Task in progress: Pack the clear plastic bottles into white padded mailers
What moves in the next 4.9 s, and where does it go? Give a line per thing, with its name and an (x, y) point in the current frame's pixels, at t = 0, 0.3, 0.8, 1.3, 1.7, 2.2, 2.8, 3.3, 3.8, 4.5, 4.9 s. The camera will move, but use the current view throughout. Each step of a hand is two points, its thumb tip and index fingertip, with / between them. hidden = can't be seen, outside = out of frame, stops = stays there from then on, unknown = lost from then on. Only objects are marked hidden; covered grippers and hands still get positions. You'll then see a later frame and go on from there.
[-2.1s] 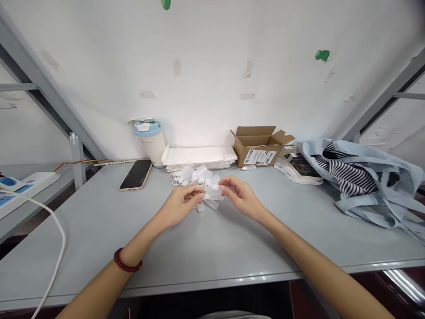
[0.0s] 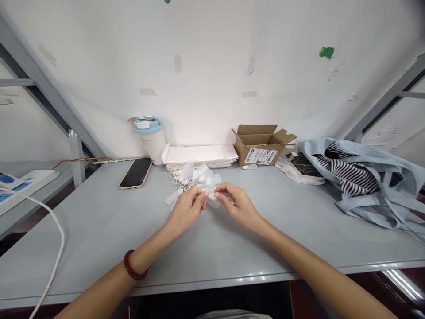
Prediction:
small clear plastic bottle: (209, 191) (210, 190) (210, 190) (209, 192) (210, 192) (210, 193) (198, 194) (189, 199) (189, 199) (189, 199) hidden
small clear plastic bottle: (250, 167) (250, 167) (250, 167) (250, 167) (250, 167) (250, 167) (250, 167) (249, 168) (248, 169) (246, 170) (221, 186)
left hand: (207, 193)/(203, 205) (207, 189)/(206, 201) (208, 193)/(205, 204) (209, 196)/(207, 205) (209, 197)/(207, 206) (210, 197)/(207, 207) (191, 177)/(189, 188) (188, 179)/(181, 191) (184, 180)/(183, 190) (185, 177)/(184, 185) (197, 183)/(197, 184)
right hand: (216, 193)/(215, 197) (217, 192)/(216, 195) (218, 191)/(217, 195) (218, 193)/(216, 196) (217, 194)/(216, 198) (217, 195)/(215, 198) (227, 182)/(226, 179) (244, 176)/(242, 167) (250, 174)/(247, 166) (250, 173)/(248, 174) (227, 182)/(222, 187)

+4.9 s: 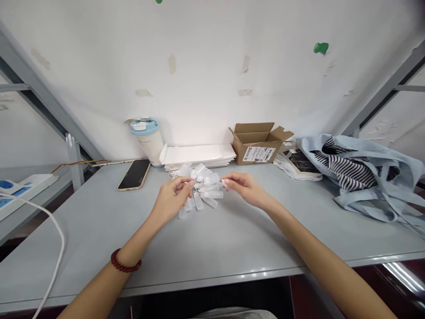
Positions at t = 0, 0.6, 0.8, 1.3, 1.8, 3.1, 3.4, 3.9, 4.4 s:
small clear plastic bottle: (218, 185) (211, 191) stops
left hand: (195, 183)/(195, 184) (207, 196)/(208, 199) (207, 196)/(210, 199) (207, 197)/(209, 199) (207, 199)/(210, 202) (208, 198)/(209, 203) (200, 189)/(199, 194) (204, 196)/(203, 203) (205, 197)/(204, 202)
right hand: (224, 181)/(220, 186) (216, 192)/(214, 198) (215, 191)/(214, 199) (215, 192)/(214, 199) (215, 194)/(213, 201) (214, 193)/(214, 196) (218, 186)/(216, 190) (219, 188)/(218, 192) (218, 190)/(217, 194)

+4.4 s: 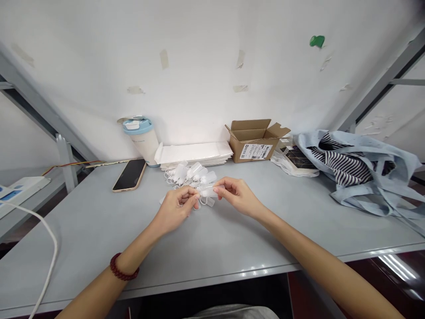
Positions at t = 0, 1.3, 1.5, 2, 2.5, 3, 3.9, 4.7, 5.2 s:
white padded mailer: (194, 152) (194, 152) (194, 152) (192, 152) (192, 154) (197, 157) (236, 174) (233, 180) (232, 186)
small clear plastic bottle: hidden hidden hidden hidden hidden hidden (177, 174) (174, 178) (195, 188)
left hand: (201, 196)/(200, 202) (177, 175)/(176, 183) (173, 174)/(172, 180) (175, 175)/(174, 179) (163, 164)/(164, 172) (166, 177)/(167, 176) (174, 179)/(175, 177) (169, 174)/(167, 185) (190, 186)/(192, 188)
right hand: (214, 188)/(213, 192) (213, 188)/(212, 189) (215, 187)/(214, 189) (214, 157)/(210, 159) (226, 159)/(221, 164) (224, 176)/(221, 165) (228, 182)/(221, 166) (224, 187)/(217, 173) (221, 193)/(213, 178)

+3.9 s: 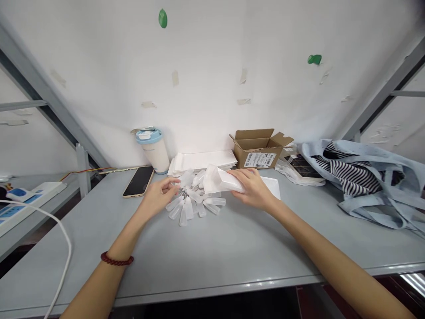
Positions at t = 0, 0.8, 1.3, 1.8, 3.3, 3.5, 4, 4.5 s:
white padded mailer: (242, 183) (238, 188) (238, 194) (240, 185) (239, 192) (239, 192) (247, 180) (246, 178)
small clear plastic bottle: (185, 181) (181, 185) (202, 195) hidden hidden hidden hidden hidden
small clear plastic bottle: hidden hidden hidden (190, 195) (202, 192) hidden hidden hidden
left hand: (182, 186)/(182, 184) (178, 181)/(175, 192) (197, 193)/(198, 195) (192, 196)/(187, 193) (196, 193)/(202, 191) (197, 194)/(204, 188) (201, 197)/(205, 196) (221, 209)/(226, 209)
right hand: (234, 190)/(226, 174) (229, 195)/(223, 181) (227, 201)/(219, 186) (232, 191)/(226, 175) (229, 197)/(220, 183) (229, 197)/(220, 183) (237, 182)/(233, 170) (238, 181)/(234, 167)

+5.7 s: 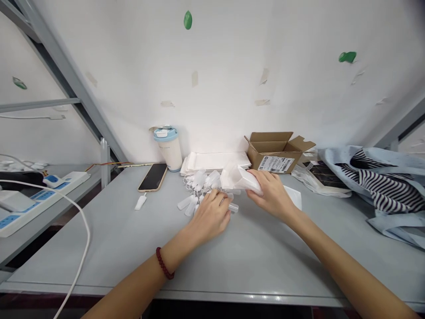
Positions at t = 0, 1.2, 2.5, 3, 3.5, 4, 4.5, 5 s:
white padded mailer: (260, 186) (259, 190) (257, 194) (258, 195) (262, 198) (261, 198) (271, 207) (269, 203)
small clear plastic bottle: (229, 202) (210, 188) (215, 188) hidden hidden hidden hidden hidden
left hand: (229, 211)/(234, 203) (213, 188)/(211, 183) (215, 189)/(220, 188) (221, 194)/(227, 188) (229, 200)/(234, 196) (233, 206)/(236, 202) (244, 220)/(243, 215) (221, 195)/(223, 189)
right hand: (250, 188)/(245, 175) (248, 193)/(242, 178) (244, 197)/(238, 180) (244, 197)/(238, 181) (243, 199)/(236, 183) (241, 201)/(236, 183) (240, 207)/(229, 189) (245, 203)/(238, 180)

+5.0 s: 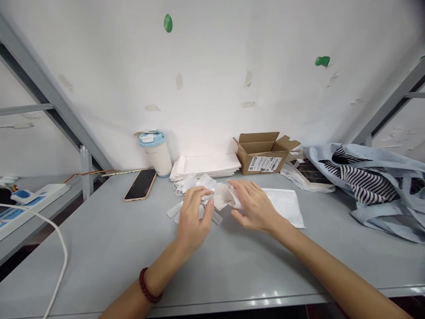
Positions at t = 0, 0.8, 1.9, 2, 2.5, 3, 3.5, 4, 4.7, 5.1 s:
white padded mailer: (259, 204) (234, 201) (241, 212) (241, 212) (244, 208) (259, 203) (265, 202) (260, 183) (260, 181) (257, 183)
left hand: (211, 200)/(212, 193) (216, 205)/(217, 207) (221, 208)/(221, 214) (220, 210)/(221, 213) (218, 205)/(217, 217) (219, 212)/(227, 203) (231, 211)/(226, 221) (245, 190)/(247, 198) (245, 193)/(244, 186) (220, 171)/(222, 170)
right hand: (236, 206)/(227, 183) (235, 208)/(224, 185) (227, 219)/(213, 201) (226, 219)/(211, 202) (225, 213)/(216, 208) (232, 205)/(229, 212) (234, 196)/(231, 200) (248, 181)/(243, 176) (264, 185)/(257, 181) (266, 185)/(258, 185)

